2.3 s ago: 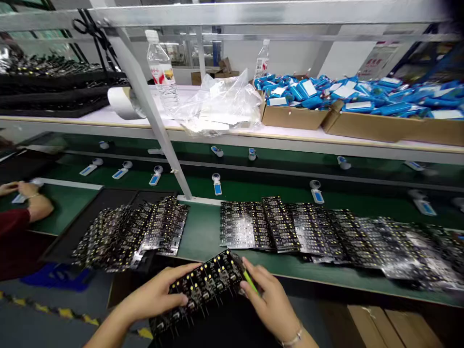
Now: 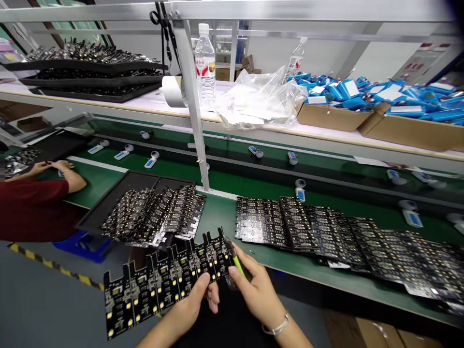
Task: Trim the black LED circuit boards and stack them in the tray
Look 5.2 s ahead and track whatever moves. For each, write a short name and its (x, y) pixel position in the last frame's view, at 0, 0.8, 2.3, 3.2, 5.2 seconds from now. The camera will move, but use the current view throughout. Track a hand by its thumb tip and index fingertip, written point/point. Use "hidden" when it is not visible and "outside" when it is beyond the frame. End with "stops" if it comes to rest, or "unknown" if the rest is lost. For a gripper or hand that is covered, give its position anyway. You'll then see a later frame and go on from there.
green-handled cutters: (236, 260) (236, 274) (227, 248) (239, 272) hidden
black LED circuit board: (168, 280) (167, 279) (167, 280) (152, 227) hidden
black LED circuit board: (242, 219) (242, 219) (242, 219) (242, 219) (250, 231)
left hand: (208, 270)/(218, 301) (209, 265)/(217, 291) (203, 265)/(214, 288) (154, 239)/(151, 236) (249, 234)/(246, 218)
right hand: (232, 268)/(231, 244) (237, 280)/(236, 253) (226, 255)/(226, 233) (240, 280)/(237, 260) unknown

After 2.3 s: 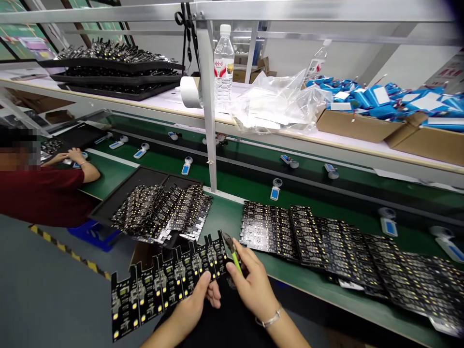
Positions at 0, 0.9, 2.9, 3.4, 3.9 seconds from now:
green-handled cutters: (234, 255) (244, 281) hidden (299, 305) (277, 294)
black LED circuit board: (171, 282) (159, 225) hidden hidden hidden
black LED circuit board: (248, 224) (248, 224) (263, 241) (239, 293) (219, 290)
left hand: (208, 271)/(218, 296) (161, 237)/(157, 233) (256, 242)/(253, 225) (218, 293)/(232, 260) (200, 294)/(212, 260)
right hand: (233, 264)/(233, 240) (244, 290)/(242, 269) unknown

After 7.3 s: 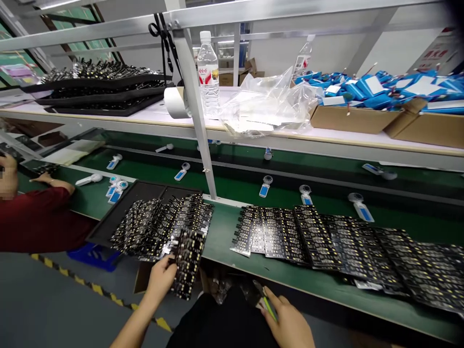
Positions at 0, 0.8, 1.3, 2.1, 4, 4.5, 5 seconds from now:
green-handled cutters: (266, 303) (278, 302) (289, 301) (277, 318) hidden hidden (253, 299)
black LED circuit board: (244, 230) (247, 230) (229, 284) (214, 339) (186, 287) (185, 285) (172, 262)
left hand: (176, 262)/(181, 261) (253, 251)/(239, 231) (222, 280)/(222, 258) (203, 332)/(207, 298) (196, 300)/(199, 299) (199, 287)/(193, 294) (181, 274)/(175, 275)

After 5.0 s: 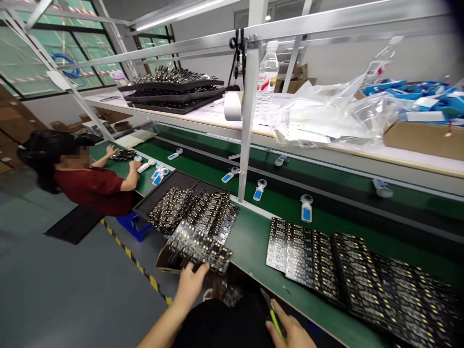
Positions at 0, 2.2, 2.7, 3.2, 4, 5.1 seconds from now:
green-handled cutters: (272, 313) hidden hidden hidden (305, 335) (285, 305)
black LED circuit board: (201, 247) (217, 218) hidden hidden hidden hidden
black LED circuit board: (276, 244) (276, 244) (278, 242) (270, 279) (240, 322) (213, 265)
left hand: (208, 260)/(202, 260) (220, 217)/(217, 207) (283, 245)/(277, 242) (265, 278)/(270, 264) (231, 319)/(241, 297) (228, 281)/(225, 301)

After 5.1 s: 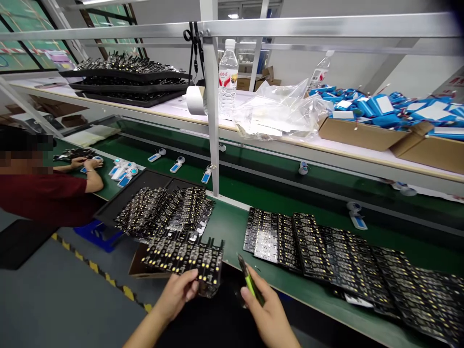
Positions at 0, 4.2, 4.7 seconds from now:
green-handled cutters: (248, 279) (263, 277) (255, 293)
black LED circuit board: (252, 230) hidden (196, 315)
right hand: (245, 288)/(245, 266) (260, 285)/(261, 257) (252, 303)/(247, 275)

